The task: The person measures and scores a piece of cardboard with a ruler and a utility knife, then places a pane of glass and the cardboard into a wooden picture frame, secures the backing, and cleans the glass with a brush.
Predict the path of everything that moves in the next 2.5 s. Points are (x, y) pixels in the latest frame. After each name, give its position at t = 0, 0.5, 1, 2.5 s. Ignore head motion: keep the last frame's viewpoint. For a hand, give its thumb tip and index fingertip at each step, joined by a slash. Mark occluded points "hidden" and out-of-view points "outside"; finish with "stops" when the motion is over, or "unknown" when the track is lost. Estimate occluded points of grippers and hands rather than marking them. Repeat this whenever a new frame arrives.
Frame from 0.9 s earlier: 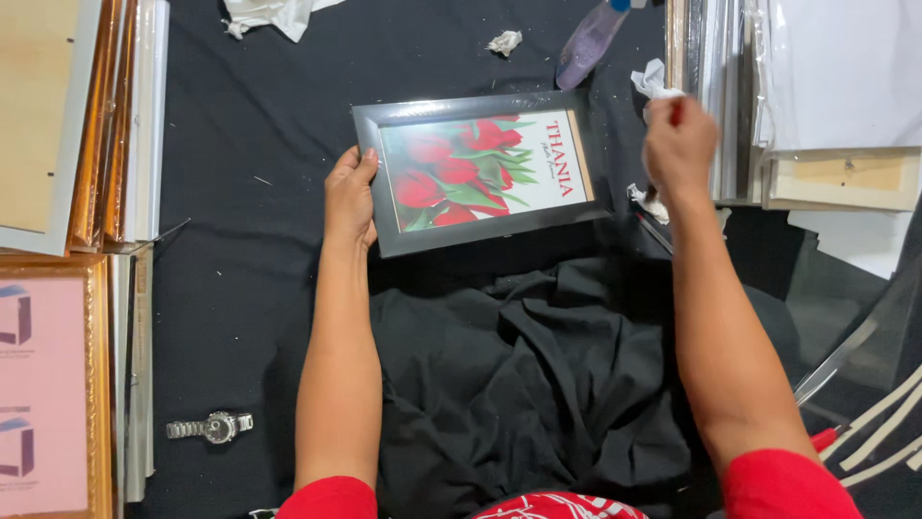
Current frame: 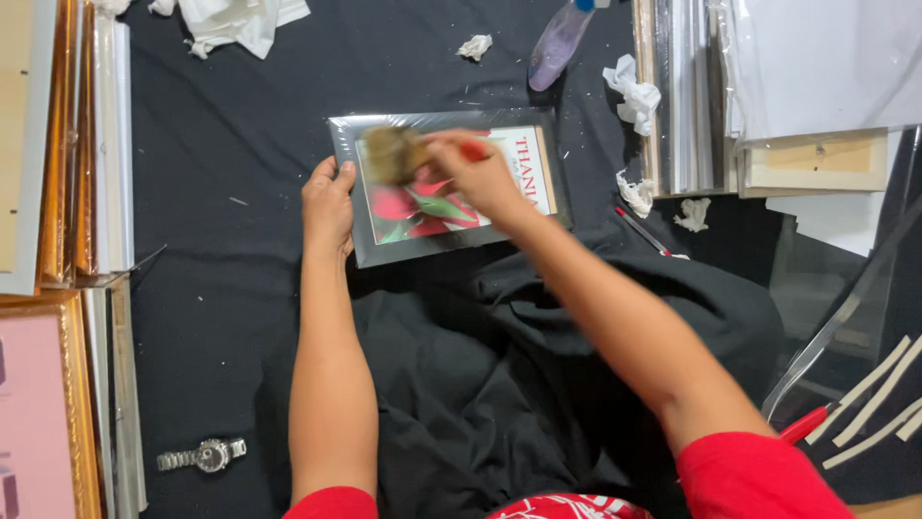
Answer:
black picture frame with red tulip print: (449, 183) (455, 190) (455, 185) outside
paintbrush with red-tipped wooden handle: (418, 153) (601, 214) (593, 189) (502, 220)
left hand: (349, 162)/(350, 156) (357, 172)/(343, 174) (359, 169)/(344, 176) outside
right hand: (439, 147)/(431, 138) (593, 190)/(599, 185) (593, 169)/(600, 168) (325, 257)/(324, 258)

